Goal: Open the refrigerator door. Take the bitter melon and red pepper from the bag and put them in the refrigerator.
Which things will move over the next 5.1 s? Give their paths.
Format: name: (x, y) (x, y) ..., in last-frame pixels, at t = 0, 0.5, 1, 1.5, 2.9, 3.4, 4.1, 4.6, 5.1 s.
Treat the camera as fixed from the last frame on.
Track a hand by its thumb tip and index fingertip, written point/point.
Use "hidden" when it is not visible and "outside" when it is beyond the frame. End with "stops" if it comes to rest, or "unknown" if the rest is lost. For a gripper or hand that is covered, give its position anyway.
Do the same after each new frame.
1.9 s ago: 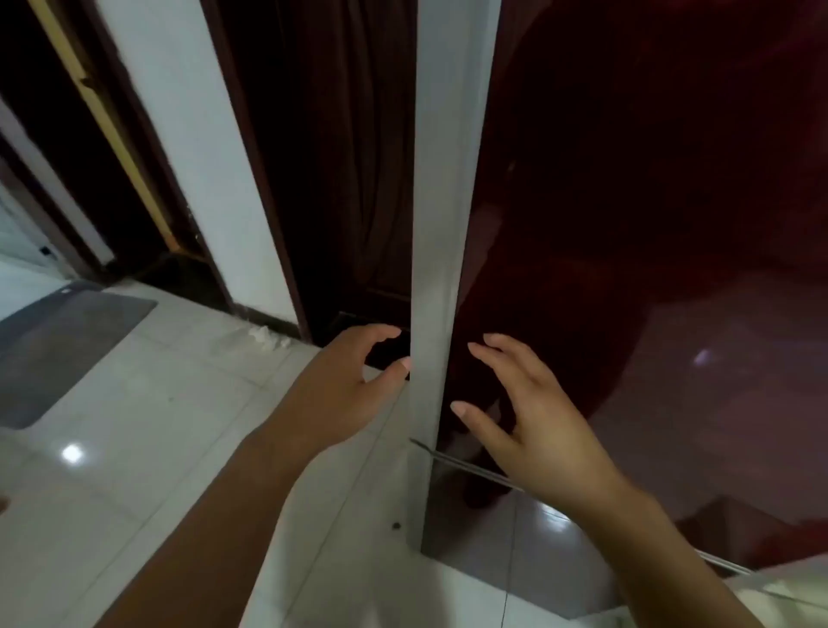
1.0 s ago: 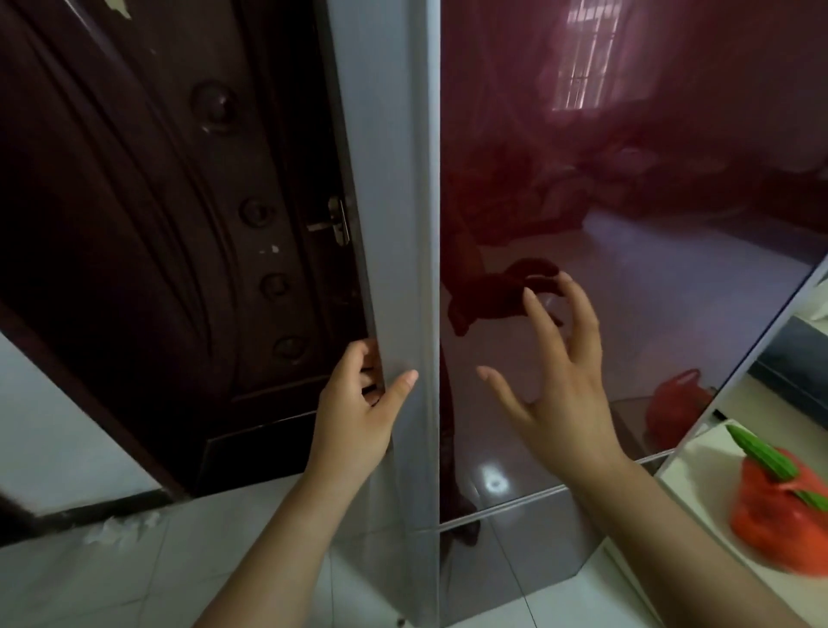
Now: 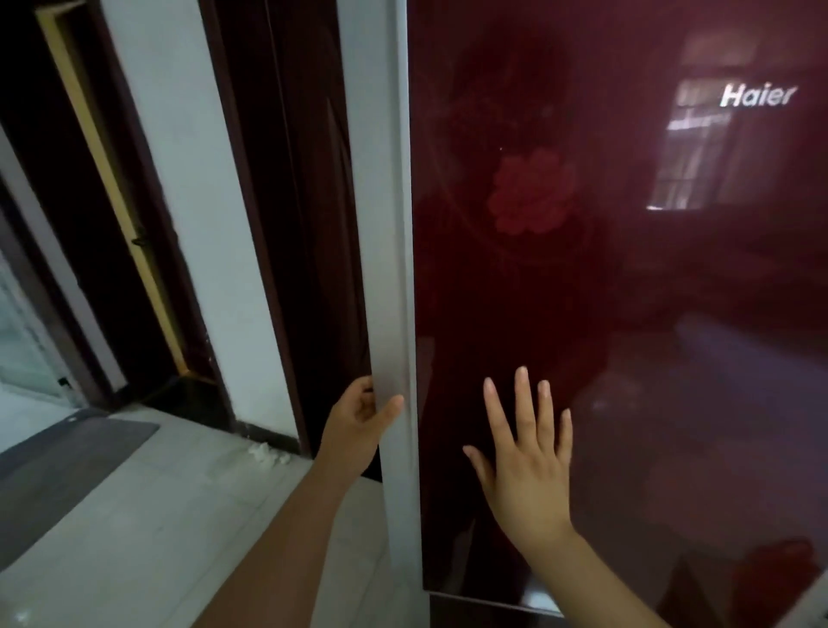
dark red upper refrigerator door: (608, 285) (700, 362) outside outside outside stops
left hand: (400, 398)/(394, 382) outside unknown
right hand: (472, 441)/(496, 380) outside unknown

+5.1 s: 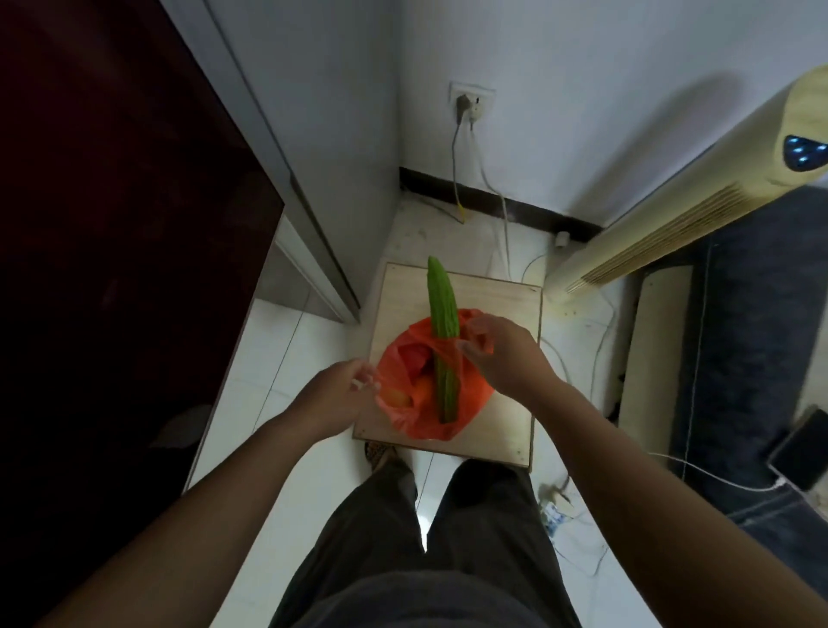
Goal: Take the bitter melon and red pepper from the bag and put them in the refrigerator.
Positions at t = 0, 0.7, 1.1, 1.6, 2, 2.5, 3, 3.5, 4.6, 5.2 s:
green bitter melon: (445, 337) (442, 333) (465, 317) (496, 282) (419, 274) (310, 297) (286, 287) (336, 274) (331, 303) (329, 319)
red bell pepper: (414, 359) (414, 359) (414, 359) (414, 359) (414, 359) (414, 359) (414, 359) (414, 359) (407, 371) (403, 376)
orange-red plastic bag: (433, 378) (447, 368) (449, 365) (477, 376) (477, 376) (437, 378) (436, 372) (438, 369) (434, 362) (434, 362)
left hand: (379, 379)/(381, 372) (397, 345)/(396, 341) (425, 324)/(419, 316) (510, 320)/(481, 269) (448, 300)/(423, 267) (350, 312)/(334, 300) (326, 308)/(315, 287) (361, 290)/(349, 275) (353, 318)/(332, 302) (350, 336)/(334, 316)
right hand: (459, 337)/(464, 344) (434, 289)/(441, 272) (462, 305)/(469, 275) (517, 274)/(530, 223) (510, 286)/(517, 239) (436, 337)/(431, 305) (415, 367)/(412, 343) (475, 398)/(468, 365) (408, 367)/(411, 337) (392, 394)/(401, 350)

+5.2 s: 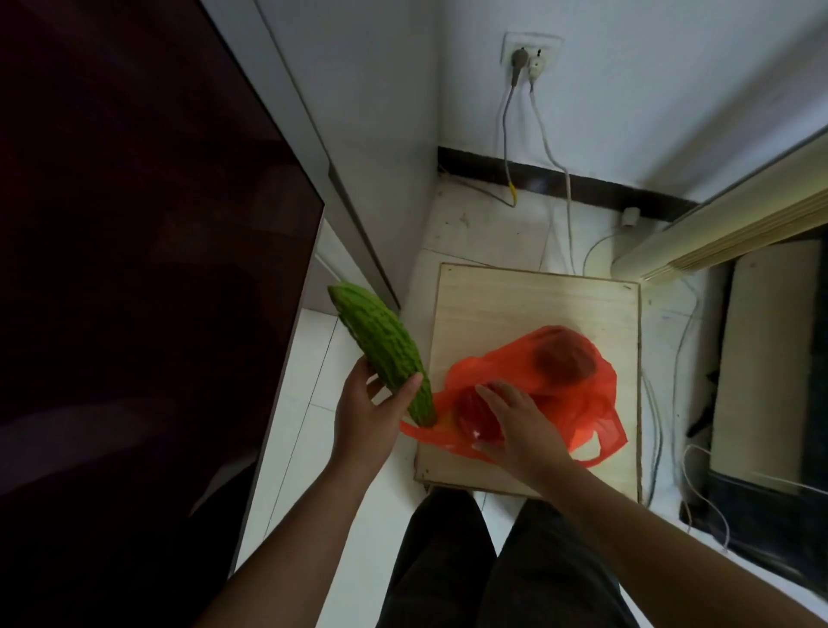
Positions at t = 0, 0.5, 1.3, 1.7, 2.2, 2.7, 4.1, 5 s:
green bitter melon: (386, 350) (415, 345) outside hidden hidden hidden outside outside
red bell pepper: (481, 414) (517, 416) outside hidden hidden hidden outside outside
left hand: (420, 377)/(395, 350) (446, 385)/(420, 347) outside unknown
right hand: (470, 440)/(476, 380) (505, 452)/(515, 375) outside unknown

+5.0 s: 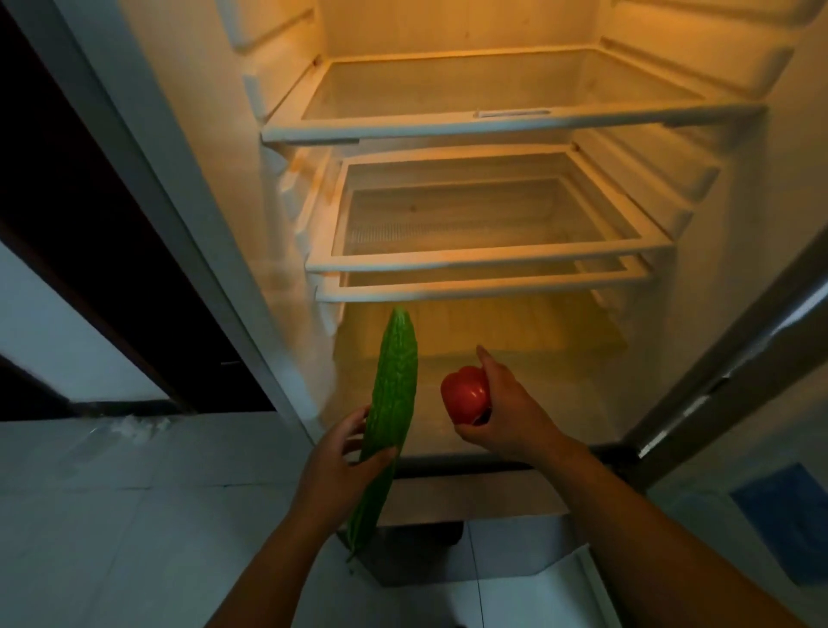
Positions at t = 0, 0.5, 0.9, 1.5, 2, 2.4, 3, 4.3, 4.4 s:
green bitter melon: (387, 421) (392, 426) (393, 446) (371, 490) (377, 443) (393, 426) (398, 417) (458, 402) (458, 397)
red bell pepper: (467, 395) (468, 397) (470, 455) (488, 536) (487, 412) (496, 386) (510, 401) (538, 376) (535, 377)
translucent crisper drawer: (479, 330) (479, 331) (479, 369) (476, 401) (488, 383) stops
left hand: (394, 448)/(375, 400) (401, 446)/(383, 402) (399, 475)/(385, 425) (372, 540)/(371, 470) (396, 429)/(386, 394) (421, 412)/(411, 380) (435, 385)/(421, 362) (417, 417)/(415, 385) (422, 407)/(419, 376)
right hand: (452, 430)/(479, 342) (458, 428)/(478, 347) (456, 496)/(488, 396) (468, 575)/(529, 445) (469, 447)/(505, 378) (478, 418)/(501, 360) (493, 425)/(520, 376) (518, 403)/(545, 353) (517, 405)/(544, 353)

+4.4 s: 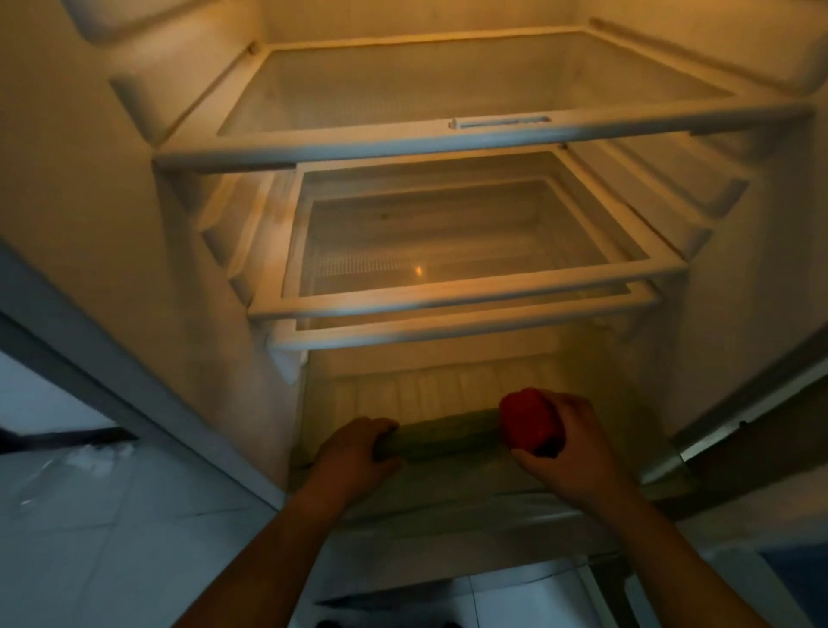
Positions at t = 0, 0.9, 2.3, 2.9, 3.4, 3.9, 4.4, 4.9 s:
green bitter melon: (442, 436) (439, 390) stops
red bell pepper: (530, 422) (525, 426) (420, 435) stops
left hand: (402, 455)/(397, 415) (395, 406)/(400, 379) (420, 470)/(402, 409) (368, 458)/(364, 431) (376, 463)/(371, 439) (378, 465)/(374, 448) outside/(337, 612) outside
right hand: (510, 452)/(538, 386) (506, 451)/(526, 395) (432, 459)/(434, 383) (408, 448)/(409, 408) (410, 449)/(414, 399) (441, 456)/(462, 395) outside/(439, 609) outside

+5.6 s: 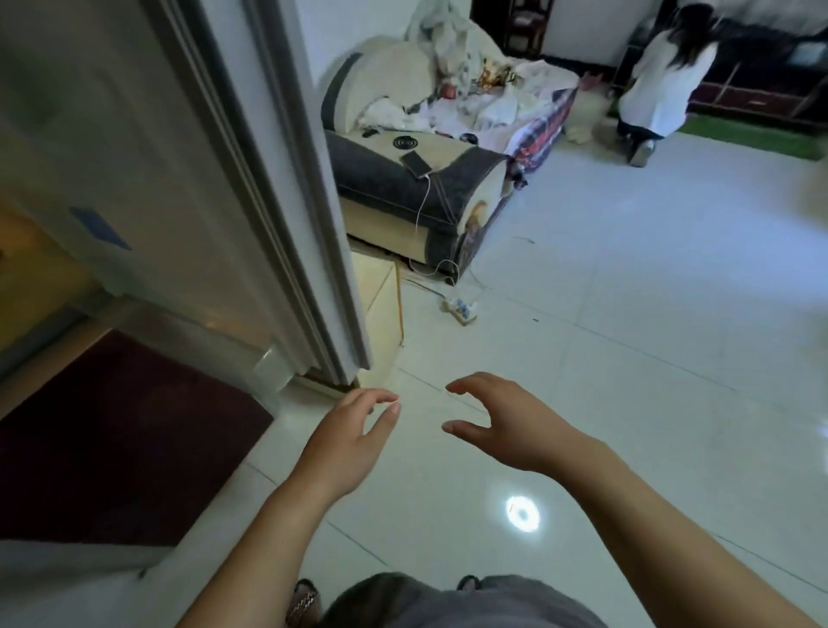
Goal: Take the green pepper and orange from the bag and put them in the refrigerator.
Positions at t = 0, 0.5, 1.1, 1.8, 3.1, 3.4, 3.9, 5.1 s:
orange-red plastic bag: hidden (318, 283) (318, 283) (318, 283) (324, 273) (320, 269) (310, 249) (310, 264)
left hand: (396, 403)/(402, 395) (500, 329)/(498, 326) (454, 204)/(448, 213) (321, 216)/(322, 225) (310, 262)/(290, 263) (307, 259)/(284, 257) (301, 256)/(283, 268) (309, 266)/(300, 279)
right hand: (440, 422)/(442, 381) (536, 336)/(533, 311) (487, 190)/(486, 181) (350, 198)/(333, 196) (308, 250)/(304, 253) (307, 245)/(302, 247) (310, 245)/(298, 252) (289, 250)/(285, 257)

